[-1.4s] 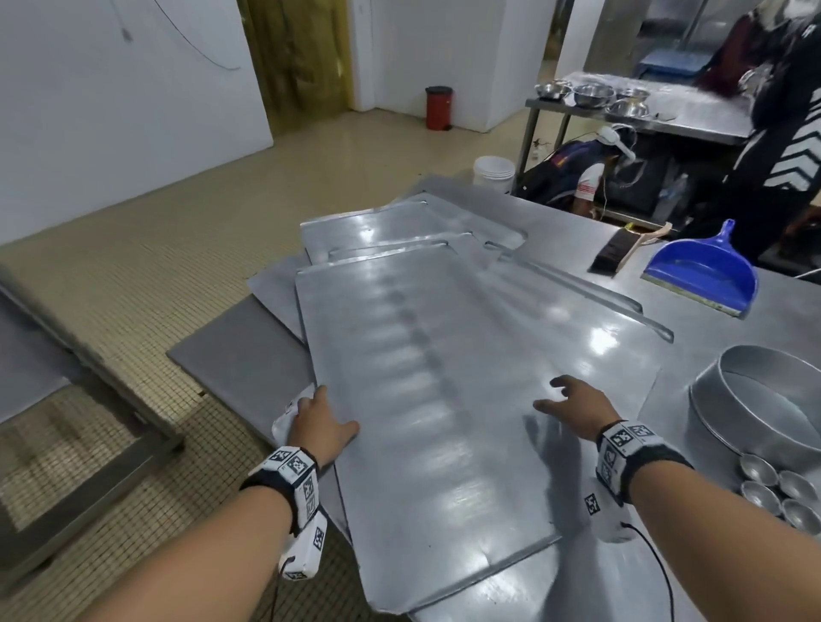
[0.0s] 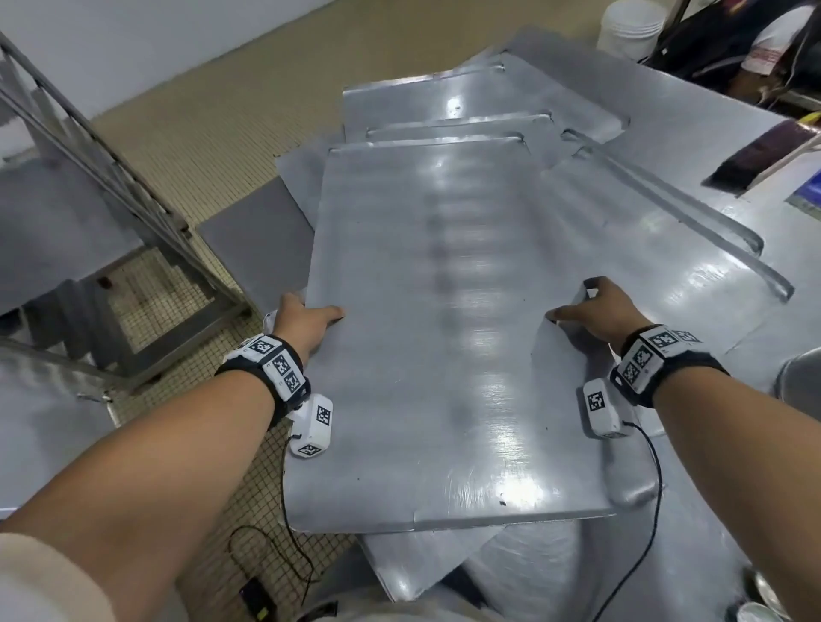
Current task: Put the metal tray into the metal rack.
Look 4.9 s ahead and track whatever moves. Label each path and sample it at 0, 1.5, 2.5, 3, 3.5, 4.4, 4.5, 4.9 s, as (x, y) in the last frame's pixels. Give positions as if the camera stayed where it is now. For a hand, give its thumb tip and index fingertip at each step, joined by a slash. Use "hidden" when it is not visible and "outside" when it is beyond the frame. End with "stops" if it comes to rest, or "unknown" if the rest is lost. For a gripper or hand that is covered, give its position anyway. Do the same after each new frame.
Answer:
flat metal baking tray: (443, 308) (497, 309) (512, 297) (509, 297) (516, 297) (518, 311) (518, 314) (498, 328)
left hand: (347, 309)/(317, 301) (428, 234)/(420, 208) (440, 226)/(435, 215) (432, 238)/(427, 233) (424, 249)/(429, 239) (392, 289)/(384, 278) (383, 302)/(380, 288) (353, 418)/(371, 378)
right hand: (548, 316)/(583, 288) (582, 412)/(633, 428) (575, 408)/(616, 418) (586, 417)/(588, 431) (585, 433)/(618, 449) (576, 488)/(595, 484) (568, 493)/(601, 494) (434, 475)/(465, 466)

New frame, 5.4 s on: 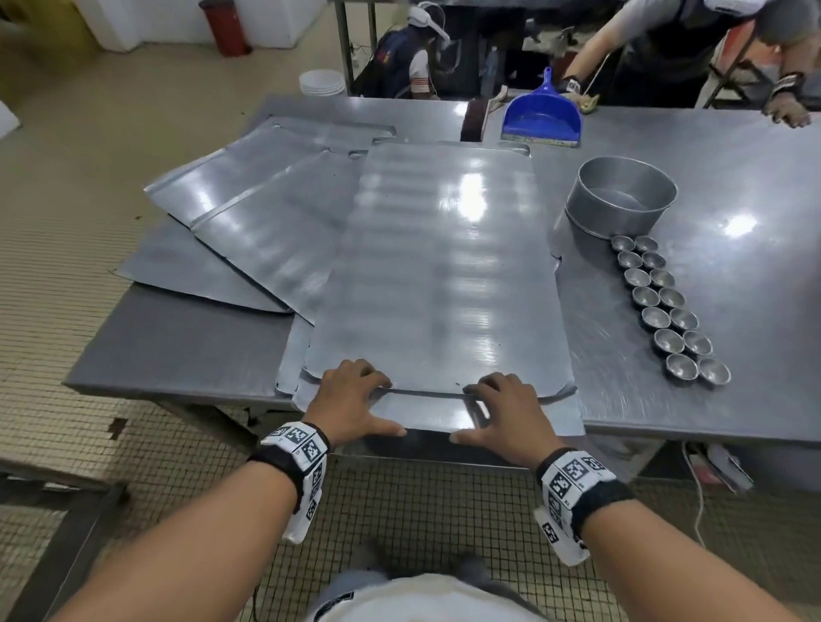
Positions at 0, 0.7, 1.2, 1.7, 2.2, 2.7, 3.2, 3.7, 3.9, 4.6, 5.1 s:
flat metal baking tray: (445, 253) (427, 272) (436, 273) (441, 276) (442, 271) (447, 300) (453, 328) (454, 329) (453, 328) (457, 337) (477, 349)
flat metal baking tray: (430, 412) (425, 430) hidden hidden hidden hidden hidden hidden hidden hidden hidden
left hand: (407, 429)/(391, 384) (401, 428)/(384, 423) (363, 389)/(352, 390) (329, 364)/(304, 352) (331, 350)/(304, 358) (331, 393)/(309, 400) (339, 442)/(326, 445) (346, 414)/(329, 409) (345, 402)/(325, 411) (359, 421)/(344, 417) (375, 443)/(359, 444)
right hand: (448, 434)/(463, 390) (447, 434)/(462, 433) (503, 408)/(511, 412) (550, 383)/(575, 362) (557, 366)/(564, 377) (575, 398)/(586, 407) (588, 438)/(592, 449) (583, 409)/(591, 423) (582, 404)/(592, 413) (574, 416)/(579, 419) (607, 414)/(609, 417)

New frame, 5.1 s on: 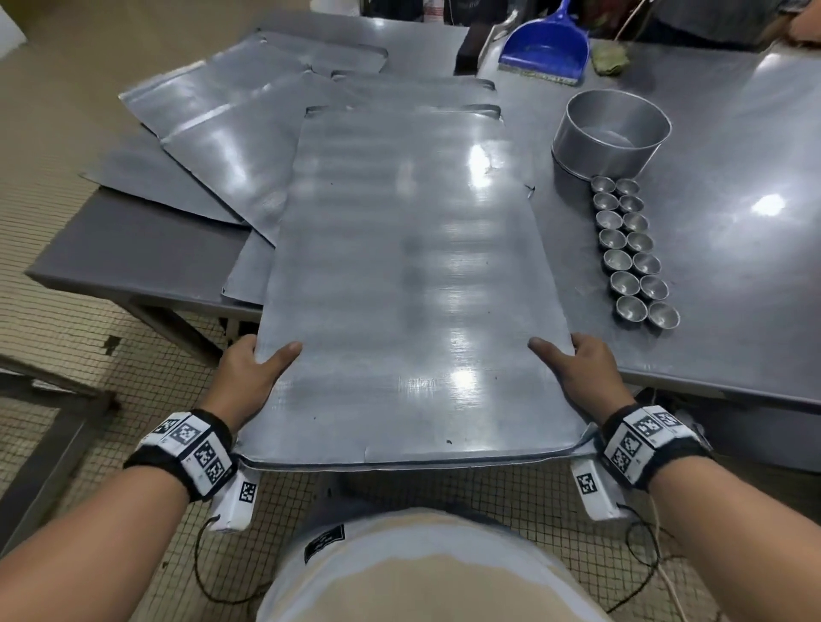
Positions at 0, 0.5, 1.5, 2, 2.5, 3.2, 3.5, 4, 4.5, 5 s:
flat metal baking tray: (410, 263) (374, 202) outside outside outside outside outside outside outside outside
left hand: (298, 344)/(287, 346) (259, 322)/(243, 322) outside outside outside outside outside outside outside outside
right hand: (533, 339)/(540, 346) (523, 281)/(530, 292) (236, 29)/(259, 46) (31, 95)/(78, 117) outside/(8, 269) outside/(38, 333) outside outside outside outside

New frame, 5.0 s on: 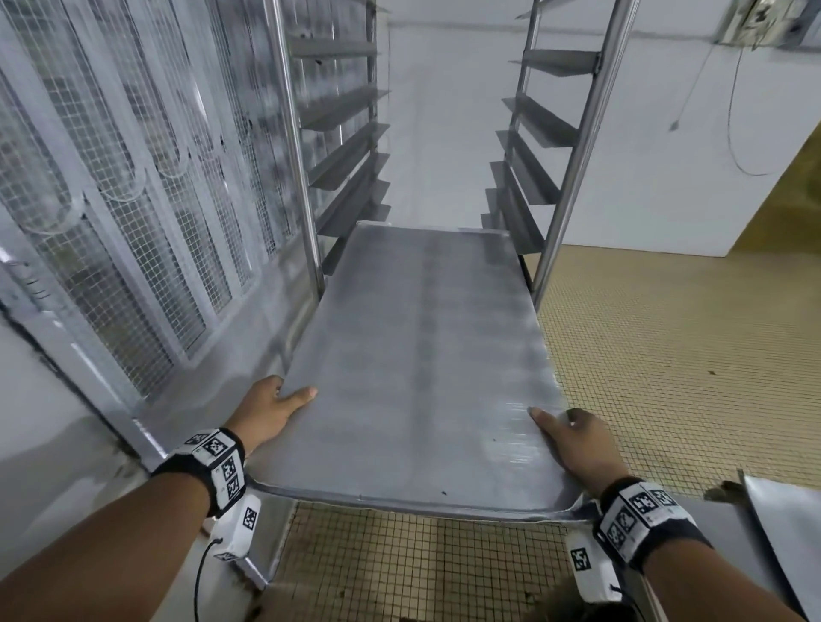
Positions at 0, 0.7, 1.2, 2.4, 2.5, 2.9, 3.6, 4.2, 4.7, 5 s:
flat metal baking tray: (426, 344) (420, 311) (413, 296) (413, 280) (411, 277) (413, 269) (423, 247) (425, 220) (425, 210) (424, 209)
left hand: (315, 388)/(291, 399) (326, 349)/(309, 360) (323, 336)/(303, 333) (341, 393)/(345, 349) (356, 380)/(357, 349) (386, 371)/(385, 355) (403, 334)/(398, 327) (409, 299)/(406, 292) (415, 283)/(410, 279) (415, 279)/(410, 276)
right hand: (534, 408)/(552, 435) (514, 371)/(527, 388) (503, 351)/(517, 368) (458, 407)/(469, 359) (449, 397)/(460, 359) (422, 374)/(429, 358) (435, 342)/(442, 333) (440, 300)/(446, 292) (442, 281)/(448, 277) (441, 282)/(447, 276)

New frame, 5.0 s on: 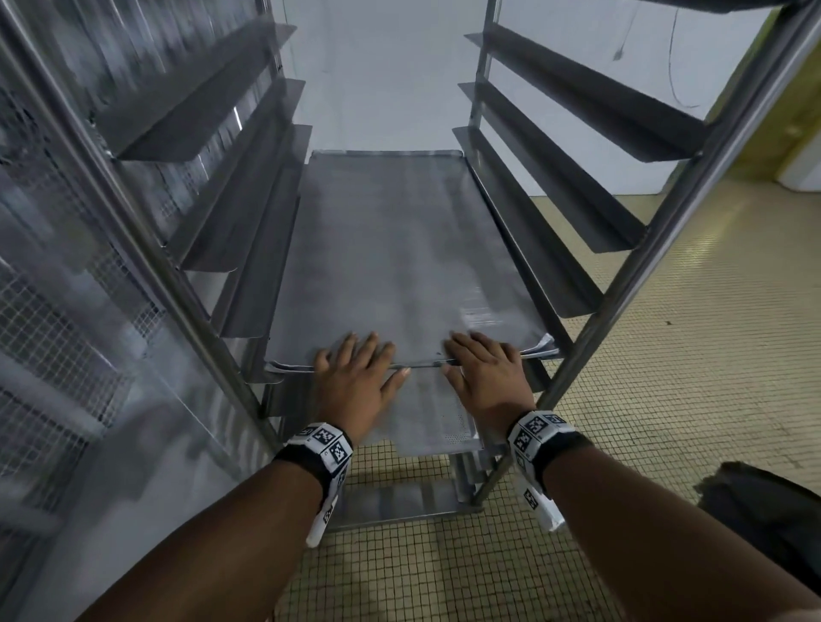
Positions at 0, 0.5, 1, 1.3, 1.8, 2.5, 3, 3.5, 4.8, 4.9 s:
left hand: (404, 369)/(390, 350) (435, 408)/(418, 366) outside outside outside outside outside outside outside outside
right hand: (445, 366)/(446, 344) (476, 434)/(476, 400) outside outside unknown

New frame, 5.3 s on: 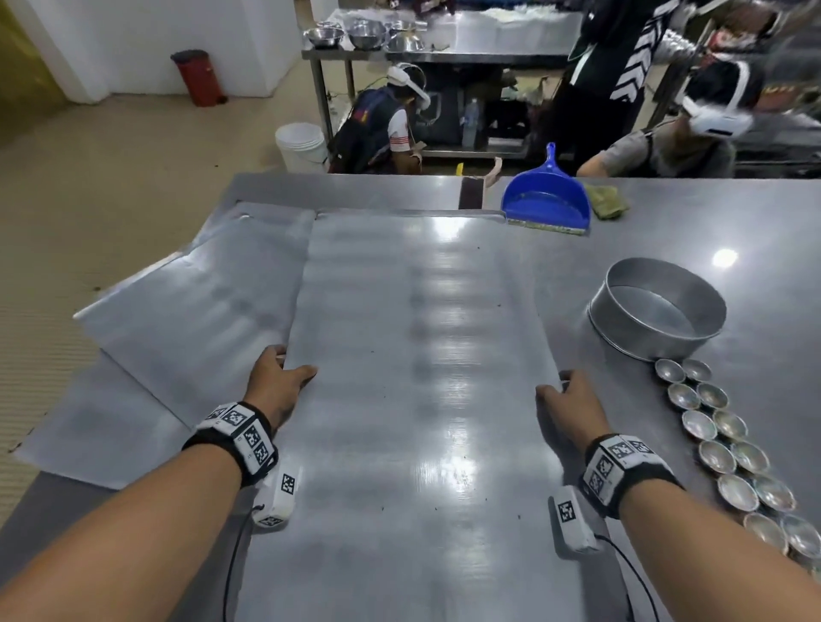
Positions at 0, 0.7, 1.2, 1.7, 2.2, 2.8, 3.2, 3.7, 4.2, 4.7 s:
flat metal baking tray: (417, 398) (415, 396) (418, 396) (420, 385) (433, 382) (460, 421) (459, 431) (451, 436) (441, 419) (443, 441)
left hand: (314, 369)/(293, 351) (309, 380)/(297, 395) (313, 419)/(316, 398) (322, 425)/(318, 412) (340, 453)/(322, 420) outside/(422, 599) outside outside (325, 567)/(304, 552) (318, 602)/(295, 575)
right hand: (543, 388)/(559, 376) (537, 404)/(539, 389) (552, 451)/(542, 423) (556, 444)/(556, 424) (548, 462)/(553, 447) outside/(508, 597) outside/(511, 621) outside (601, 547)/(606, 530) (603, 586)/(624, 574)

